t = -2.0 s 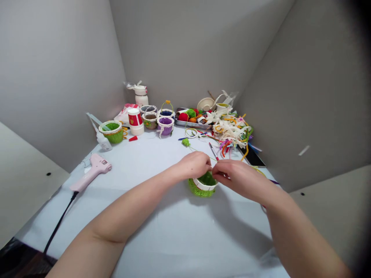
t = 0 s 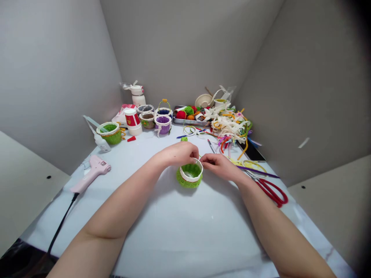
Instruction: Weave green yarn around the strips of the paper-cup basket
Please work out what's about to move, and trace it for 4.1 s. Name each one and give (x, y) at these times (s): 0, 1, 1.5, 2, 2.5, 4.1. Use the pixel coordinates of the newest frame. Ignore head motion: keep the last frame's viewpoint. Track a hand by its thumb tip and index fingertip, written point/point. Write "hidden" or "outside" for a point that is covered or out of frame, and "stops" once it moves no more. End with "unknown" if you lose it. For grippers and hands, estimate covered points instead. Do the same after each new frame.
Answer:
left hand: (194, 162)/(196, 159) (186, 165)/(187, 163) (187, 166)/(188, 165) (187, 166)/(188, 166) (190, 160)/(176, 165) (186, 190)/(182, 168)
right hand: (202, 165)/(199, 167) (193, 161)/(196, 165) (194, 164)/(192, 167) (195, 164)/(194, 167) (192, 161)/(194, 164) unknown

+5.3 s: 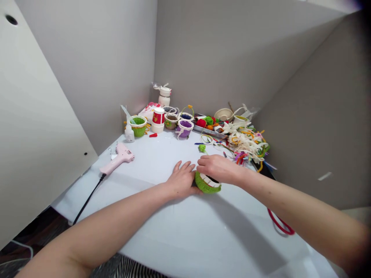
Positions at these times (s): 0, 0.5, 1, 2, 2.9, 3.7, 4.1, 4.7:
green yarn-woven paper-cup basket: (208, 182) (208, 181) (209, 183) (208, 182) (209, 181) (212, 180) (218, 180) (215, 182)
left hand: (204, 194)/(201, 172) (203, 195)/(199, 176) (202, 191)/(201, 177) (203, 194)/(201, 176) (202, 192)/(200, 177) (207, 196)/(202, 163) (216, 184)/(214, 168) (212, 185)/(211, 185)
right hand: (200, 173)/(202, 173) (201, 170)/(201, 171) (200, 176)/(206, 178) (210, 178)/(216, 183) (214, 188)/(217, 186) (234, 172)/(228, 168) (235, 175)/(228, 171) (221, 187)/(223, 191)

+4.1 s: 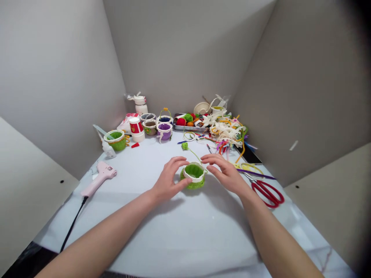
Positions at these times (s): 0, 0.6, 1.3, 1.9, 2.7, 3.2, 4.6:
left hand: (192, 180)/(190, 165) (190, 181)/(190, 182) (193, 182)/(191, 183) (191, 180)/(189, 181) (193, 179)/(191, 180) (196, 179)/(195, 181) (191, 180)/(189, 181)
right hand: (208, 166)/(203, 163) (199, 181)/(200, 185) (201, 180)/(200, 183) (202, 180)/(202, 183) (199, 182)/(197, 182) (199, 182)/(199, 183) (202, 178)/(199, 178)

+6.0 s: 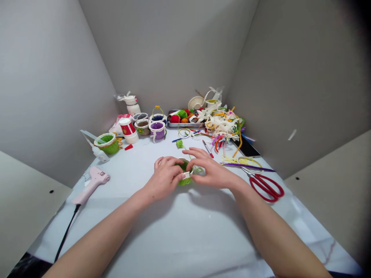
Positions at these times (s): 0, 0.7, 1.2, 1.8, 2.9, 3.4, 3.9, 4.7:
green yarn-woven paper-cup basket: (185, 173) (185, 172) (182, 172) (176, 175) (182, 183) stops
left hand: (184, 174)/(185, 177) (185, 180)/(185, 181) (182, 180)/(184, 180) (181, 168)/(188, 170) (180, 168)/(183, 169) (185, 167)/(186, 168) (180, 164)/(180, 168) (183, 166)/(182, 167)
right hand: (194, 176)/(189, 174) (197, 175)/(189, 170) (194, 174)/(189, 162) (193, 180)/(192, 181) (192, 172)/(190, 174) (196, 170)/(197, 173) (183, 164)/(184, 170) (199, 170)/(199, 174)

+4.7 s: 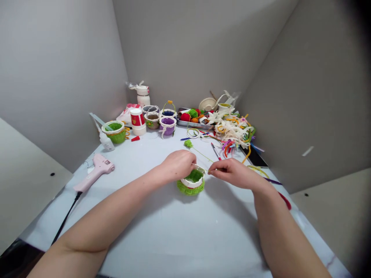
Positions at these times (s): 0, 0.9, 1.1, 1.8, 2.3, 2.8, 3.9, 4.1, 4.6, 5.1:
green yarn-woven paper-cup basket: (191, 181) (192, 181) (192, 182) (191, 183) (193, 186) (195, 185) (196, 187) stops
left hand: (195, 166)/(192, 167) (195, 167)/(192, 168) (193, 167)/(191, 169) (198, 169)/(198, 170) (201, 172)/(201, 173) (200, 169)/(198, 172) (202, 171)/(198, 173) (202, 171)/(198, 172) (202, 171)/(198, 173) (202, 173)/(202, 172)
right hand: (211, 173)/(209, 177) (207, 176)/(208, 180) (207, 177)/(204, 177) (207, 176)/(209, 182) (208, 175)/(207, 180) (208, 169)/(206, 175) (215, 176)/(211, 178) (215, 175)/(211, 178) (215, 178)/(210, 183) (214, 180)/(209, 183)

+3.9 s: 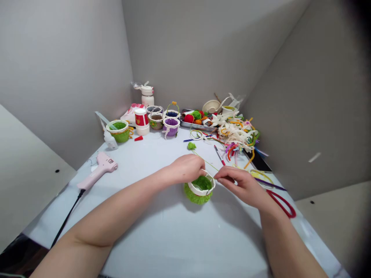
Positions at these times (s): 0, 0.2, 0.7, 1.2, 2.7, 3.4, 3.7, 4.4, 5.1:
green yarn-woven paper-cup basket: (199, 189) (199, 189) (199, 189) (200, 191) (183, 186) (182, 185) (182, 184) (182, 186) (178, 187)
small ball of green yarn: (191, 146) (191, 146) (191, 146) (191, 146) (191, 146) (210, 137) (217, 134) (213, 132) (190, 149)
left hand: (206, 174)/(201, 175) (205, 173)/(201, 175) (206, 173)/(202, 175) (205, 175)/(206, 174) (180, 168)/(182, 170) (180, 166)/(181, 170) (180, 167)/(181, 170) (183, 170)/(184, 170) (190, 146)/(186, 147)
right hand: (219, 179)/(215, 181) (219, 178)/(215, 181) (219, 182)/(214, 186) (217, 183)/(212, 186) (220, 55)/(218, 65) unknown

